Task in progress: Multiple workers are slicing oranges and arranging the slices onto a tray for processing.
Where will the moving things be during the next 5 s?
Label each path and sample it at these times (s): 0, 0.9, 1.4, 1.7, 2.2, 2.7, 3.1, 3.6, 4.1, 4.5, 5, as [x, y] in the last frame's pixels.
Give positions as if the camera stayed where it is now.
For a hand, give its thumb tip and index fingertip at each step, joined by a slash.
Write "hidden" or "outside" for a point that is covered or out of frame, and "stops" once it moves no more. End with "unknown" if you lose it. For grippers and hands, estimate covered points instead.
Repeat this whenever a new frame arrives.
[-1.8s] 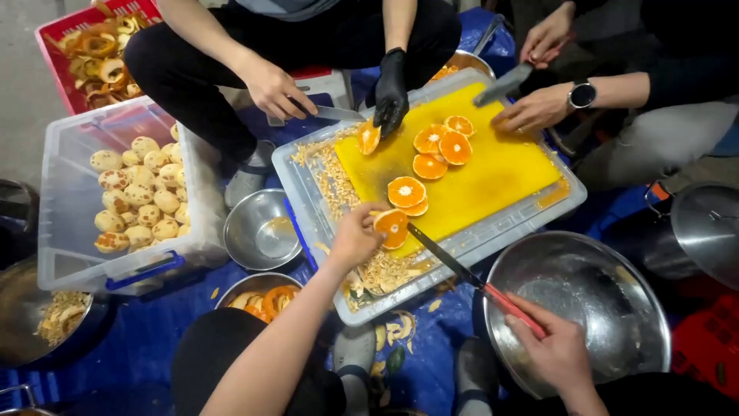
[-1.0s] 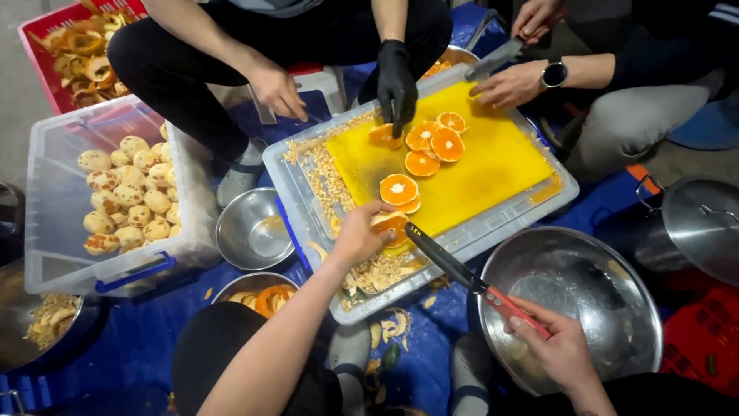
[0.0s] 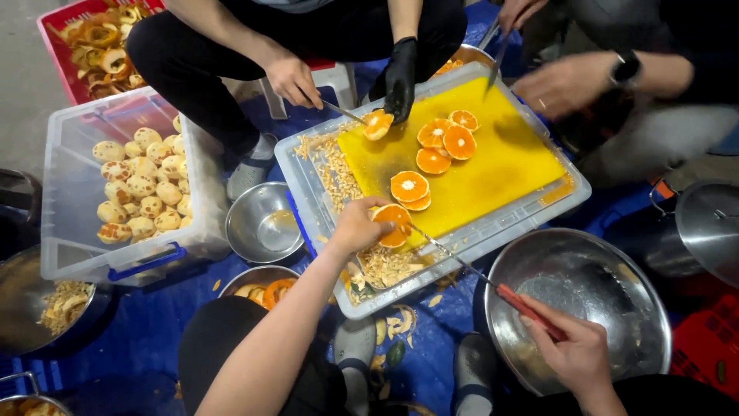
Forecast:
red-handled knife: [487, 281] [484, 283] [488, 275] [486, 286] [480, 294] [490, 278] [490, 283] [483, 285] [481, 288] [481, 278] [478, 290]
left hand: [392, 224]/[392, 208] [394, 217]/[395, 208] [400, 220]/[404, 203] [401, 216]/[407, 207] [395, 211]/[405, 212] [388, 208]/[396, 199] [389, 206]/[394, 199] [406, 238]/[402, 204] [407, 238]/[404, 207] [398, 244]/[404, 216] [404, 239]/[397, 210]
right hand: [527, 323]/[527, 295] [520, 322]/[519, 298] [523, 317]/[526, 289] [522, 324]/[520, 294] [516, 326]/[514, 299] [526, 320]/[528, 291] [526, 324]/[527, 295] [517, 323]/[519, 298] [517, 324]/[510, 299] [523, 316]/[513, 294] [518, 323]/[508, 302]

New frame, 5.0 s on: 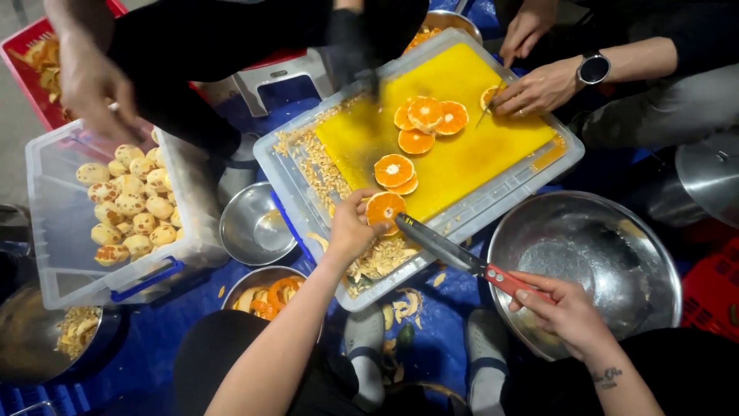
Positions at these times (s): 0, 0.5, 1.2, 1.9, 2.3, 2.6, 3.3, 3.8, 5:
red-handled knife: [476, 266] [469, 266] [472, 270] [471, 267] [469, 273] [464, 278] [472, 255] [475, 256] [485, 261]
left hand: [393, 226]/[382, 197] [396, 216]/[390, 191] [375, 215]/[369, 197] [364, 209]/[369, 197] [364, 209]/[371, 203] [366, 207]/[370, 195] [380, 205]/[380, 199] [387, 210]/[387, 194] [385, 210]/[392, 204]
right hand: [518, 295]/[507, 274] [516, 294]/[493, 283] [518, 298]/[497, 284] [511, 299]/[506, 269] [511, 303]/[504, 277] [506, 303]/[500, 277] [510, 294]/[509, 265] [514, 293]/[512, 270] [525, 295]/[524, 267]

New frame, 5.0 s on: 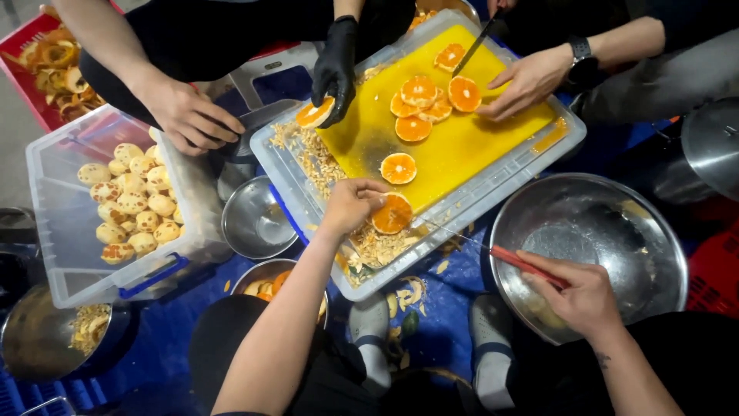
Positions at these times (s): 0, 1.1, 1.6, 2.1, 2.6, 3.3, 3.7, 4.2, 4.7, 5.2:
red-handled knife: [485, 247] [484, 232] [487, 229] [472, 239] [467, 236] [463, 236] [465, 240] [472, 239] [471, 239] [479, 242]
large orange slice: [390, 213] [373, 196] [384, 200] [380, 193] [380, 195] [381, 195] [379, 197] [380, 205] [380, 200] [386, 211]
left hand: [383, 199]/[389, 193] [364, 206]/[361, 194] [354, 202]/[372, 197] [360, 190]/[371, 179] [377, 196]/[371, 178] [377, 192]/[371, 182] [380, 194]/[377, 187] [375, 199]/[380, 189] [374, 192]/[369, 184] [380, 202]/[377, 190]
right hand: [525, 280]/[524, 253] [521, 270]/[521, 243] [522, 270]/[524, 244] [510, 276]/[509, 248] [504, 276]/[505, 248] [500, 277]/[499, 250] [503, 280]/[501, 251] [518, 273]/[511, 248] [518, 280]/[513, 249] [525, 274]/[516, 249]

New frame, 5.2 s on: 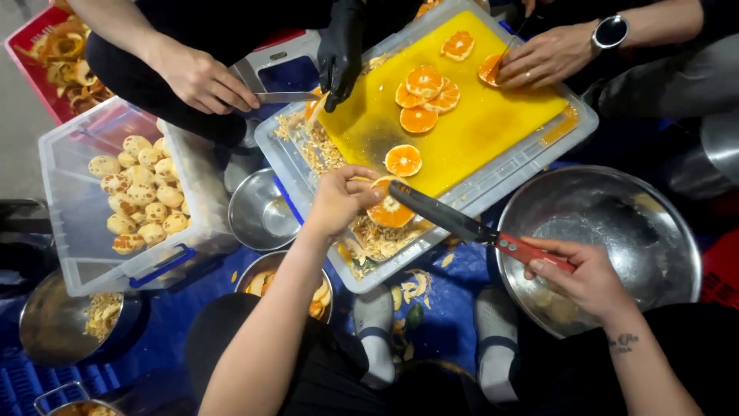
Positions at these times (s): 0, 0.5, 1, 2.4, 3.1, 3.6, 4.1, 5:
red-handled knife: [485, 235] [498, 225] [495, 212] [502, 215] [505, 199] [464, 225] [457, 226] [465, 228]
large orange slice: [390, 202] [388, 215] [383, 196] [421, 131] [420, 112] stops
small orange slice: [403, 161] [403, 161] [403, 161] [403, 161] [406, 172] [370, 204] [358, 214] [357, 209]
left hand: [383, 193]/[380, 181] [386, 200]/[389, 191] [376, 182]/[378, 178] [408, 132]/[402, 120] [408, 177]/[410, 151] [375, 216]/[368, 183] [362, 223]/[351, 193] [356, 219]/[358, 187]
right hand: [532, 268]/[523, 243] [555, 253]/[543, 222] [548, 238]/[536, 210] [551, 238]/[536, 218] [547, 228]/[531, 200] [510, 249]/[495, 222] [500, 248]/[484, 222] [502, 252]/[488, 226]

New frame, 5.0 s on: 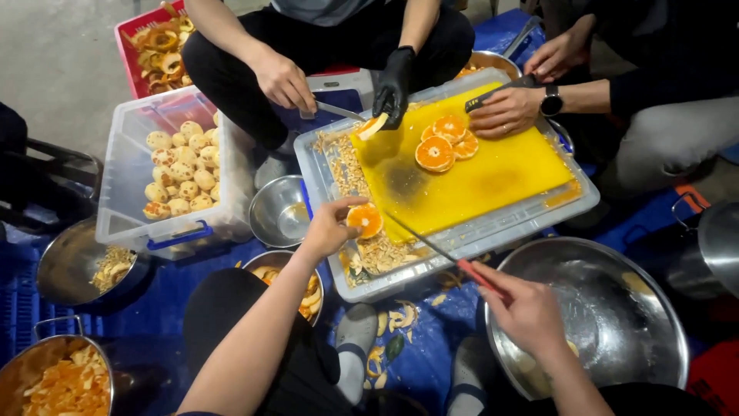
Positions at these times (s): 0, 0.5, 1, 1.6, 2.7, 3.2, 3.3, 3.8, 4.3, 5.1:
red-handled knife: [455, 261] [463, 259] [469, 258] [465, 250] [581, 72] [492, 237] [506, 246] [497, 256] [492, 259] [513, 263]
small orange slice: [364, 221] [369, 212] [431, 158] [388, 192] hidden hidden hidden [356, 207] [357, 215] [408, 185]
left hand: [360, 229]/[369, 202] [365, 211]/[367, 205] [426, 164]/[424, 154] [382, 199]/[383, 185] unknown
right hand: [484, 290]/[476, 264] [498, 290]/[489, 263] [502, 288]/[494, 264] [501, 281]/[494, 254] [690, 43]/outside [528, 240]/[527, 220] [531, 251]/[534, 230] [535, 264]/[534, 245] [527, 268]/[529, 245] [552, 273]/[544, 251]

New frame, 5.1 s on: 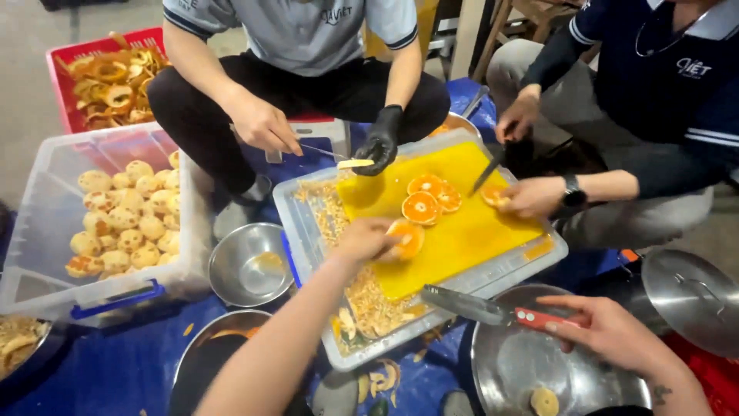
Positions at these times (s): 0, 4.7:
left hand: [399, 236]/[400, 233] [127, 234]/[120, 213]

